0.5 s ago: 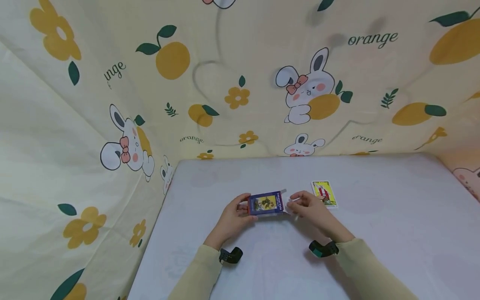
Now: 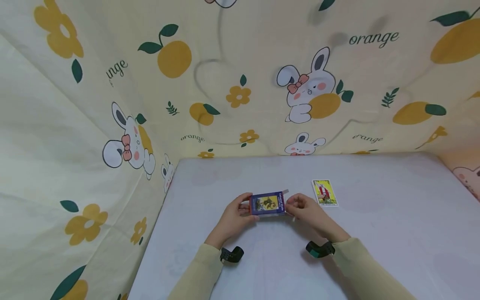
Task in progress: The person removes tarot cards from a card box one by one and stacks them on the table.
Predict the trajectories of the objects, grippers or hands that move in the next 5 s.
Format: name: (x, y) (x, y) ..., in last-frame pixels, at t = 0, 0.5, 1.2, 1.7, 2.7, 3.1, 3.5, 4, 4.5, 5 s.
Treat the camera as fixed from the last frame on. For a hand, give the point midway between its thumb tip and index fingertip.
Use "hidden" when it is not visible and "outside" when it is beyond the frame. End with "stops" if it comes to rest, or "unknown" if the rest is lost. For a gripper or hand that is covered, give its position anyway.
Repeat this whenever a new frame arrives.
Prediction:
black tarot card: hidden hidden (288, 201) (290, 202) (296, 199) (298, 201) (300, 205) (304, 203) (318, 193) (327, 189)
right hand: (291, 205) (290, 208) (292, 205) (298, 203) (309, 196) (310, 196) (308, 202) (316, 201) (328, 194) (336, 194)

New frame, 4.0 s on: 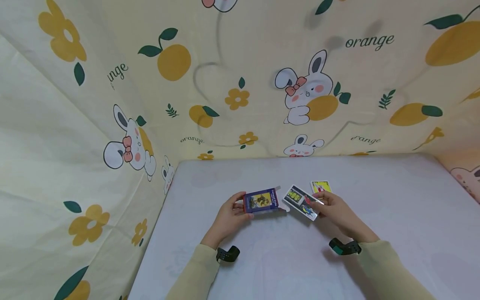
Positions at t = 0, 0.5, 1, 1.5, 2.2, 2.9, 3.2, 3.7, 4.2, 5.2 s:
purple tarot card box: (261, 200) (261, 201) (261, 201) (261, 201) (262, 202) (261, 202) (261, 202) (263, 204) (266, 206) (268, 209)
black tarot card: (303, 203) (316, 193) (325, 190) (326, 190) (326, 192) (325, 193) (323, 194) (321, 189) stops
right hand: (314, 202) (326, 195) (334, 194) (335, 193) (337, 195) (337, 198) (335, 193) (305, 193) (290, 204) (290, 213)

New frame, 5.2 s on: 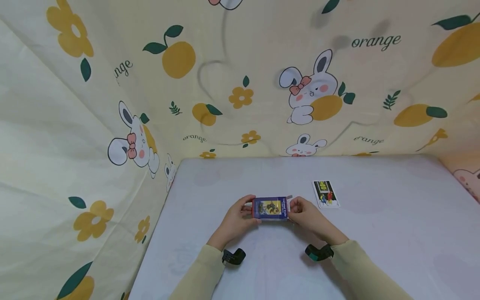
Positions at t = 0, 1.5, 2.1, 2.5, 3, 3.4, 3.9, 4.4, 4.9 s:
blue moon tarot card: hidden (294, 205) (304, 199) (312, 196) (315, 195) (320, 196) (324, 191) (330, 189) (328, 190)
right hand: (293, 212) (300, 204) (319, 192) (324, 190) (325, 190) (332, 191) (338, 190) stops

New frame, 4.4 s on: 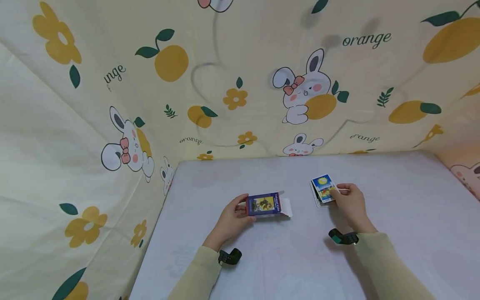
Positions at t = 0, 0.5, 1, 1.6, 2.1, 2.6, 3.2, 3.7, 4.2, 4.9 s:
right hand: (338, 188) (337, 189) (337, 190) (337, 195) (329, 196) (330, 196) (318, 188) (303, 196) (293, 202) (287, 207)

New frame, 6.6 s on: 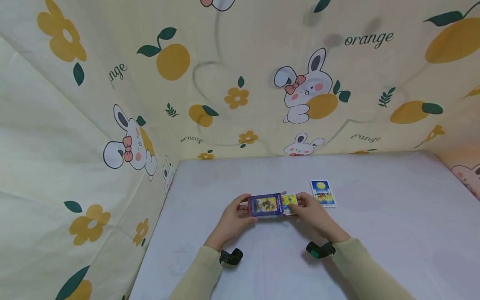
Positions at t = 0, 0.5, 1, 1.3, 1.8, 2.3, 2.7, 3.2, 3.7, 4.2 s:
yellow tarot card with light blue end: (289, 203) (294, 202) (299, 199) (306, 196) (309, 196) (311, 195) (311, 195) (312, 195) (315, 194) (318, 195)
right hand: (294, 203) (302, 198) (312, 193) (320, 190) (324, 190) (323, 188) (324, 189) (324, 190) stops

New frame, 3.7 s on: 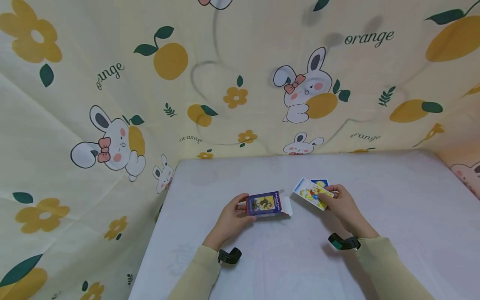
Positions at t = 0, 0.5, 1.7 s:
yellow tarot card with light blue end: (314, 193) (318, 194) (323, 188)

